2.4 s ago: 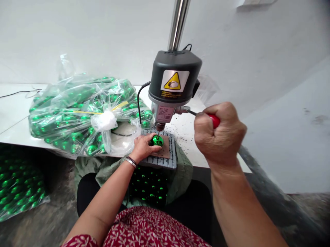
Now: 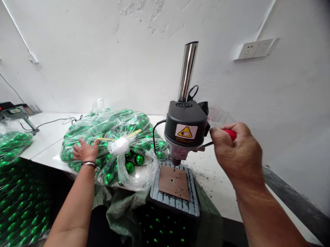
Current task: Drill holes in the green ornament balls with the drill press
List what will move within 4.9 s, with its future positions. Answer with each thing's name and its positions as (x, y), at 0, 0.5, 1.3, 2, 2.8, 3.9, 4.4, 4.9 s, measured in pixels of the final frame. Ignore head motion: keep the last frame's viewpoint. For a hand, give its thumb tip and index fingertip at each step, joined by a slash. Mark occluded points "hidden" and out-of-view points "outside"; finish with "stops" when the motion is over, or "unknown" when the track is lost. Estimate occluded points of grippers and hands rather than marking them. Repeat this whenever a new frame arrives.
drill press lever with red knob: (228, 135) (231, 135) (233, 135) (232, 134) (233, 136) (233, 142) (225, 118) (226, 119)
green ornament ball: hidden hidden hidden (161, 176) (168, 178) (174, 176) (173, 175) (177, 178)
right hand: (213, 128)/(218, 133) (214, 129)/(219, 133) (214, 127)/(220, 132) (215, 127)/(223, 134) (218, 129)/(225, 135) (218, 133)/(221, 140) (212, 113)/(222, 123) (211, 113)/(222, 123)

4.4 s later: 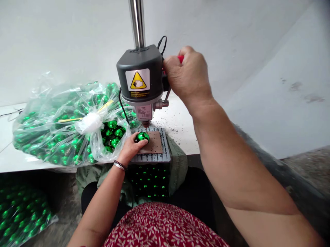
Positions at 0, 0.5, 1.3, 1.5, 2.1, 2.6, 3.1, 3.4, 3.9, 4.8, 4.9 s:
drill press lever with red knob: (180, 60) (181, 61) (185, 111) (183, 114) (181, 128) (185, 83) stops
green ornament ball: (143, 139) (148, 140) (146, 139) (146, 139) (145, 140) (143, 142) (147, 188) hidden hidden hidden hidden
green ornament ball: hidden hidden hidden hidden hidden hidden hidden hidden (136, 142) (144, 138) (144, 138)
left hand: (146, 140)/(144, 135) (150, 144)/(148, 135) (152, 145)/(150, 135) (152, 145)/(149, 134) (153, 146)/(149, 135) (152, 148)/(150, 136) (114, 144)/(117, 137) (116, 148)/(118, 137) (136, 147)/(133, 133) (149, 140)/(144, 133) (149, 140)/(144, 132)
right hand: (167, 57)/(177, 66) (167, 58)/(178, 67) (174, 104)/(178, 110) (173, 109)/(177, 115) (171, 122)/(173, 124) (170, 82)/(177, 90) (169, 79)/(178, 82) (169, 80)/(178, 83) (169, 78)/(179, 83) (170, 73)/(176, 83) (170, 74)/(176, 84)

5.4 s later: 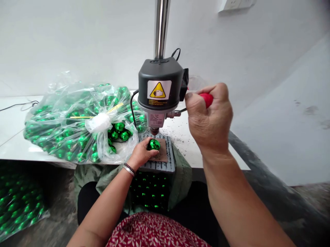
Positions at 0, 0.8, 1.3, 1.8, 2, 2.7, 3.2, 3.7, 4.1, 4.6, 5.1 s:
drill press lever with red knob: (206, 100) (198, 135) (198, 134) (206, 86) stops
green ornament ball: (154, 145) (155, 146) (155, 146) (156, 175) (154, 210) hidden hidden hidden hidden hidden hidden
green ornament ball: hidden hidden hidden hidden hidden (131, 145) (139, 147) (142, 147) (142, 146) (148, 143) (154, 146)
left hand: (158, 152)/(155, 140) (158, 152)/(156, 142) (158, 152)/(156, 143) (138, 161)/(140, 148) (116, 149)/(120, 148) (126, 134)/(132, 136) (136, 140)/(139, 141) (139, 139)/(143, 143) (144, 143)/(141, 139) (152, 145)/(148, 137) (156, 152)/(154, 140)
right hand: (188, 92)/(194, 99) (186, 125)/(188, 130) (187, 122)/(190, 126) (188, 84)/(195, 90) (187, 84)/(195, 88) (187, 84)/(196, 91) stops

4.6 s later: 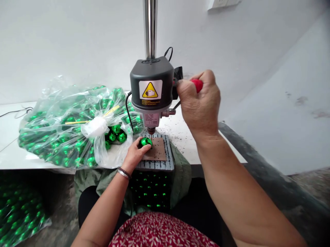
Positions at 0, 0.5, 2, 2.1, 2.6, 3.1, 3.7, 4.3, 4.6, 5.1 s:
drill press lever with red knob: (196, 85) (196, 86) (189, 140) (194, 127) (197, 92) stops
green ornament ball: (146, 143) (152, 146) (152, 146) (152, 146) (147, 166) hidden hidden hidden hidden hidden
green ornament ball: hidden hidden hidden hidden hidden hidden (134, 149) (145, 152) (140, 149) (147, 146)
left hand: (150, 145)/(145, 137) (155, 152)/(152, 139) (155, 153)/(152, 142) (155, 153)/(152, 142) (147, 171)/(146, 152) (127, 138)/(122, 138) (130, 151)/(133, 142) (144, 153)/(143, 144) (144, 149)/(141, 142) (149, 153)/(148, 140)
right hand: (179, 80)/(190, 87) (180, 81)/(190, 88) (178, 131)/(182, 132) (181, 119)/(186, 121) (179, 88)/(188, 94) (180, 88)/(188, 93) (181, 87)/(189, 94) (181, 88)/(188, 95) stops

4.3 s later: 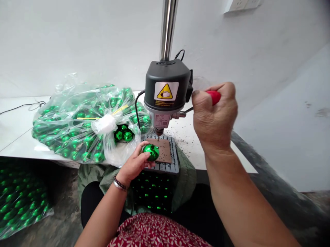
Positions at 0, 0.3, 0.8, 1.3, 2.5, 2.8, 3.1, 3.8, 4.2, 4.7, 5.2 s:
drill press lever with red knob: (213, 97) (213, 97) (212, 97) (213, 97) (206, 77) (207, 77) (208, 79) (208, 123) (205, 132) (198, 145) (212, 90)
green ornament ball: (151, 152) (146, 149) (152, 147) (155, 147) (152, 144) (156, 147) (157, 147) (158, 146) (158, 146) (158, 147) (155, 159)
left hand: (150, 153)/(149, 144) (150, 149)/(147, 142) (154, 154)/(153, 141) (158, 152)/(157, 139) (156, 147)/(154, 138) (159, 153)/(159, 140) (160, 153)/(159, 140) (161, 154)/(159, 141) (161, 154)/(159, 140) (161, 154)/(160, 143) (154, 168)/(159, 150)
right hand: (196, 91)/(203, 98) (195, 90)/(203, 98) (195, 90)/(201, 98) (196, 90)/(201, 98) (191, 75)/(204, 82) (192, 72)/(205, 82) (192, 74)/(204, 83) (197, 116)/(201, 121) (194, 124)/(196, 131) (190, 134)/(192, 137) (194, 88)/(204, 93)

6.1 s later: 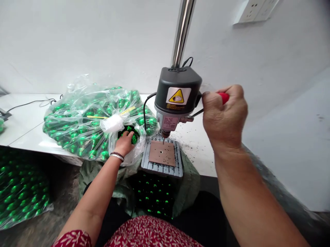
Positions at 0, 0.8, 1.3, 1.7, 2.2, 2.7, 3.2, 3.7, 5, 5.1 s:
drill press lever with red knob: (223, 97) (223, 98) (222, 98) (223, 99) (222, 120) (218, 133) (213, 142) (223, 101) (223, 106) (222, 105)
green ornament ball: hidden (154, 148) (158, 147) (163, 149) (163, 149) (163, 149) (163, 149) (161, 152) hidden hidden
left hand: (132, 145)/(134, 135) (159, 151)/(155, 143) (163, 151)/(159, 142) (166, 155)/(163, 142) (167, 155)/(163, 142) (167, 156)/(163, 143) (167, 156)/(163, 143) (165, 160)/(164, 146) (143, 141)/(143, 134) (152, 148)/(148, 136)
right hand: (204, 93)/(214, 99) (203, 93)/(217, 99) (208, 91)/(210, 99) (207, 92)/(212, 100) (209, 111)/(211, 117) (206, 125)/(209, 130) (200, 134)/(204, 136) (205, 99)/(212, 105) stops

